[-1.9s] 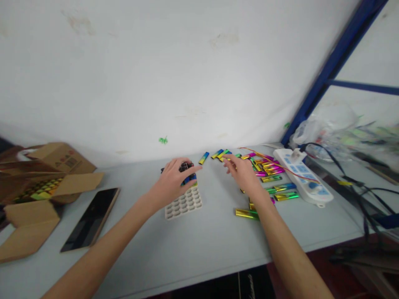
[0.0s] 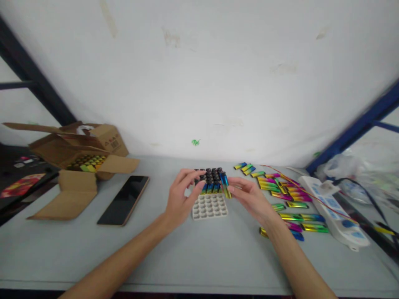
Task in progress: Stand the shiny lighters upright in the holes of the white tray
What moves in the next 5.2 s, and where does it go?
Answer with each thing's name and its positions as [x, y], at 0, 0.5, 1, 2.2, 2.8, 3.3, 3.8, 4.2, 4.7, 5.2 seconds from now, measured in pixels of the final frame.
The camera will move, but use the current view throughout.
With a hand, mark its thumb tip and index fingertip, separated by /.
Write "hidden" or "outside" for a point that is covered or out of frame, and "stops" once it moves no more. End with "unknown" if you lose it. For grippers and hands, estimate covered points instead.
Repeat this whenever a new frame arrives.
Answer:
blue-gold shiny lighter: [226, 185] [198, 185] [197, 192] [195, 186] [197, 191] stops
blue-gold shiny lighter: [246, 167] [246, 167] [246, 167] [246, 167] [246, 167] [246, 167] [246, 167] [246, 167] [247, 167] [233, 178]
left hand: [201, 181]/[203, 172] [199, 180]/[201, 179] [206, 188]/[196, 201] [197, 189]/[200, 185] [199, 193]/[200, 191] [199, 191]/[200, 188] [201, 194]/[200, 191] [200, 193]/[200, 188] [199, 195]/[201, 190] [202, 187]/[199, 192]
right hand: [228, 188]/[225, 181] [230, 177]/[226, 180] [240, 179]/[238, 183] [240, 182]/[235, 177] [252, 175]/[248, 173] [266, 170]/[262, 169] [263, 171]/[259, 170] [265, 169]/[264, 179] [244, 173]/[249, 162] [229, 192]/[232, 164]

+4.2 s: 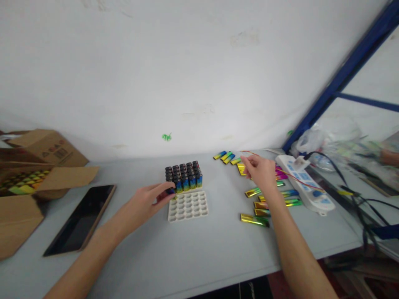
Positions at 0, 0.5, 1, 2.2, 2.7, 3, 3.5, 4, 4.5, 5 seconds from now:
blue-gold shiny lighter: [226, 155] [226, 156] [205, 173] [168, 198] [169, 197] [164, 195] [175, 188] [178, 189] stops
blue-gold shiny lighter: [219, 155] [219, 155] [219, 155] [219, 155] [219, 155] [219, 155] [219, 155] [219, 155] [219, 155] [220, 164]
green-gold shiny lighter: [229, 158] [229, 158] [229, 158] [229, 158] [229, 158] [229, 158] [229, 158] [229, 158] [229, 158] [224, 166]
left hand: [173, 195]/[176, 188] [174, 196]/[177, 190] [170, 190]/[170, 194] [172, 183]/[172, 207] [173, 184]/[171, 205] [169, 184]/[175, 185] [179, 190]/[181, 184] [179, 191]/[181, 185] [181, 194]/[168, 163] [180, 194]/[172, 165]
right hand: [240, 156]/[242, 166] [223, 162]/[228, 151] [203, 188]/[202, 157] [212, 175]/[209, 175] [211, 178]/[205, 165] [211, 176]/[206, 167] [211, 175]/[210, 178] [217, 170]/[215, 174] [228, 159]/[226, 162] [229, 167]/[219, 164]

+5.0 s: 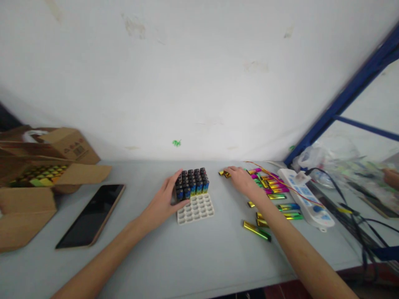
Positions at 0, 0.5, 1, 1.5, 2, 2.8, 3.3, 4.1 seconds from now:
blue-gold shiny lighter: [224, 172] [228, 184] [233, 182] [215, 183] [192, 203] [179, 196] [182, 207] [184, 186]
green-gold shiny lighter: [229, 174] [229, 189] [232, 187] stops
left hand: [187, 198]/[182, 169] [189, 199]/[183, 170] [180, 191]/[181, 174] [184, 197]/[183, 191] [200, 207]/[202, 206] [190, 191]/[176, 208] [193, 193]/[183, 211] [187, 189]/[191, 183]
right hand: [234, 175]/[224, 171] [225, 189]/[226, 185] [227, 184]/[233, 187] [214, 186]/[217, 181] [199, 192]/[189, 186] [218, 178]/[214, 181] [216, 180]/[212, 184] [211, 185]/[210, 191]

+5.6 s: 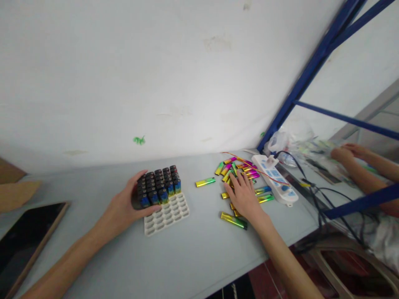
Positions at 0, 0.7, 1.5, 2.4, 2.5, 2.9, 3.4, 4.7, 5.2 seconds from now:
blue-gold shiny lighter: [246, 213] [246, 211] [141, 210] [140, 211] [141, 211] [154, 210] [171, 188] [170, 193] [170, 193]
left hand: [159, 203]/[145, 171] [158, 201]/[143, 166] [162, 208]/[161, 207] [154, 204]/[143, 220] [157, 203]/[146, 219] [163, 212]/[156, 213] [172, 188]/[176, 181] [162, 205]/[154, 169] [159, 202]/[149, 172]
right hand: [226, 185]/[230, 174] [253, 214]/[247, 209] [158, 201]/[164, 196] [183, 179]/[183, 182] [182, 180]/[183, 183] [179, 182]/[182, 183] [179, 228]/[189, 201] [172, 229]/[185, 205] [174, 229]/[186, 207]

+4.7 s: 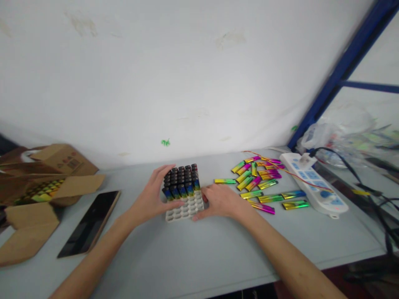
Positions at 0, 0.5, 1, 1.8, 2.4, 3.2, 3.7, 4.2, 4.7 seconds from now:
blue-gold shiny lighter: [294, 194] [294, 194] [294, 194] [294, 194] [286, 189] [200, 206] [175, 194] [167, 200] [166, 201]
left hand: [183, 200]/[176, 167] [182, 196]/[173, 170] [181, 192]/[172, 167] [181, 189]/[172, 167] [181, 193]/[172, 168] [184, 205]/[186, 196] [179, 196]/[182, 195] [177, 192]/[171, 209] [172, 188]/[169, 208]
right hand: [193, 222]/[205, 201] [194, 222]/[205, 203] [195, 221]/[206, 203] [255, 184]/[251, 173] [291, 190]/[283, 189] [195, 197]/[203, 196] [205, 177]/[202, 174] [201, 182]/[198, 182] [203, 179]/[201, 180]

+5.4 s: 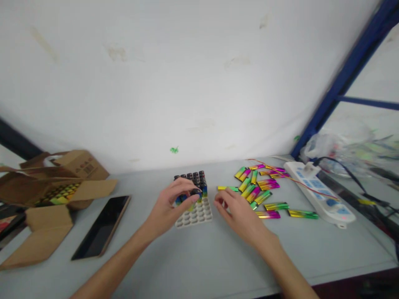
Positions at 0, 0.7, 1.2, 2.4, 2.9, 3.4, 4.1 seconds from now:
blue-gold shiny lighter: [196, 194] [206, 198] [205, 199] [206, 195] [204, 192] stops
green-gold shiny lighter: [228, 189] [228, 189] [228, 189] [228, 189] [228, 189] [228, 189] [229, 181]
left hand: [197, 195]/[199, 193] [207, 194]/[207, 191] [207, 194]/[207, 191] [207, 196]/[208, 194] [191, 196]/[190, 173] [187, 204]/[175, 170] [190, 200]/[181, 173]
right hand: [215, 202]/[214, 204] [210, 232]/[203, 216] [210, 232]/[203, 215] [210, 231]/[203, 214] [205, 233]/[202, 214] [251, 206]/[252, 214] [232, 184]/[231, 181]

